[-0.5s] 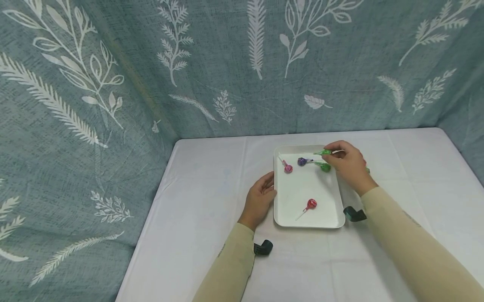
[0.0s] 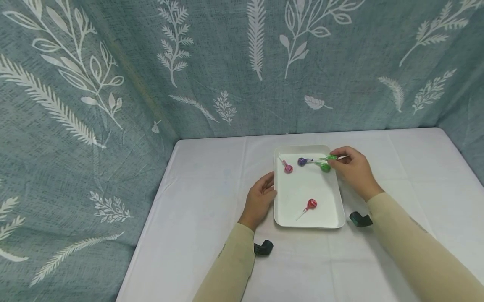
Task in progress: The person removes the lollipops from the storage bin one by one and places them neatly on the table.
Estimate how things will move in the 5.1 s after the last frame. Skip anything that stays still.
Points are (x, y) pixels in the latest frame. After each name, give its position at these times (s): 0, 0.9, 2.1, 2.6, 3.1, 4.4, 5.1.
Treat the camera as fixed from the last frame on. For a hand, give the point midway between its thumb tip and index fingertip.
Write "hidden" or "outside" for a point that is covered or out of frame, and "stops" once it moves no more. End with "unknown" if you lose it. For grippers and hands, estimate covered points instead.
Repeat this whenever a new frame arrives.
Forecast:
green lollipop: (331, 158) (346, 163) (357, 171) (362, 175) (365, 183) (365, 188) (366, 188)
right hand: (317, 156) (331, 161) (342, 168) (347, 173) (349, 181) (350, 186) (352, 186)

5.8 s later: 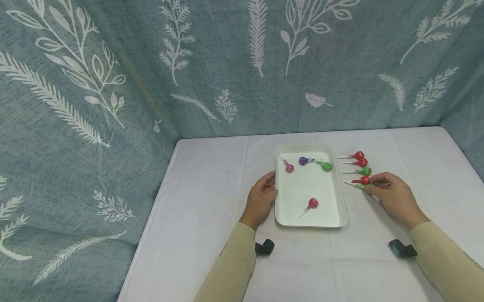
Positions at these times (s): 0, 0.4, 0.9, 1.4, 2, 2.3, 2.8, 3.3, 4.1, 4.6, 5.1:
right hand: (354, 183) (355, 180) (356, 173) (348, 168) (329, 161) (320, 160) (305, 159) (297, 158) (284, 162) (282, 167) (280, 169)

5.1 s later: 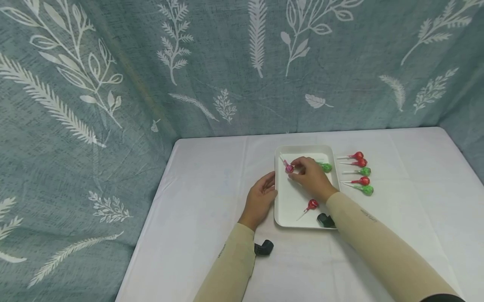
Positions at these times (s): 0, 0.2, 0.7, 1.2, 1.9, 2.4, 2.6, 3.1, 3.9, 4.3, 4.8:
pink lollipop: (288, 168) (288, 168) (290, 172) (291, 172) (293, 167) (296, 164) (296, 164) (302, 163) (308, 162) (312, 161) (317, 161)
right hand: (279, 170) (278, 170) (280, 173) (280, 173) (281, 167) (284, 163) (285, 163) (290, 163) (296, 161) (300, 160) (305, 159)

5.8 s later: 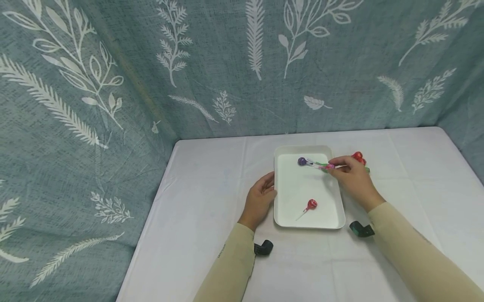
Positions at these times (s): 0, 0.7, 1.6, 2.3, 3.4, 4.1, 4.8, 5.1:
pink lollipop: (329, 167) (339, 173) (349, 180) (364, 189) stops
right hand: (317, 164) (326, 170) (335, 178) (349, 185) (351, 190) (351, 190) (355, 181) (352, 177)

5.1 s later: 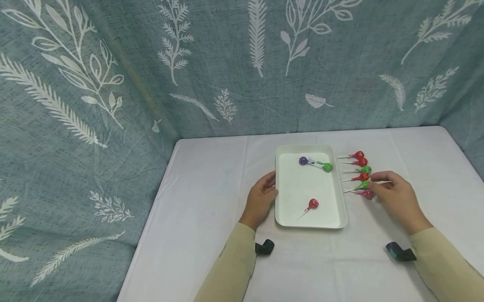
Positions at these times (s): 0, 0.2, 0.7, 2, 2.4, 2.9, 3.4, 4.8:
green lollipop: (327, 167) (327, 167) (327, 167) (327, 167) (327, 167) (327, 167) (325, 167) (313, 179)
right hand: (354, 178) (351, 175) (342, 170) (320, 165) (314, 165) (309, 164) (305, 168) (298, 181)

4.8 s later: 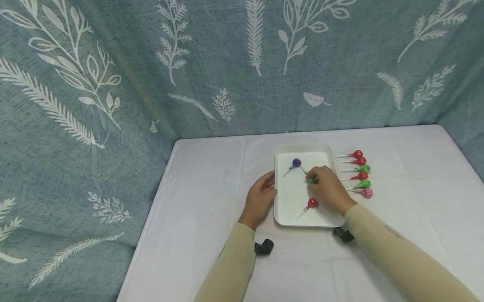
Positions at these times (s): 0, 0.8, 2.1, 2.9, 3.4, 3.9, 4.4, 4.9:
green lollipop: (312, 179) (308, 176) (322, 169) (332, 176) (339, 178) (346, 181) (354, 186) (357, 187)
right hand: (297, 181) (296, 177) (309, 167) (319, 174) (326, 176) (333, 178) (339, 182) (342, 184)

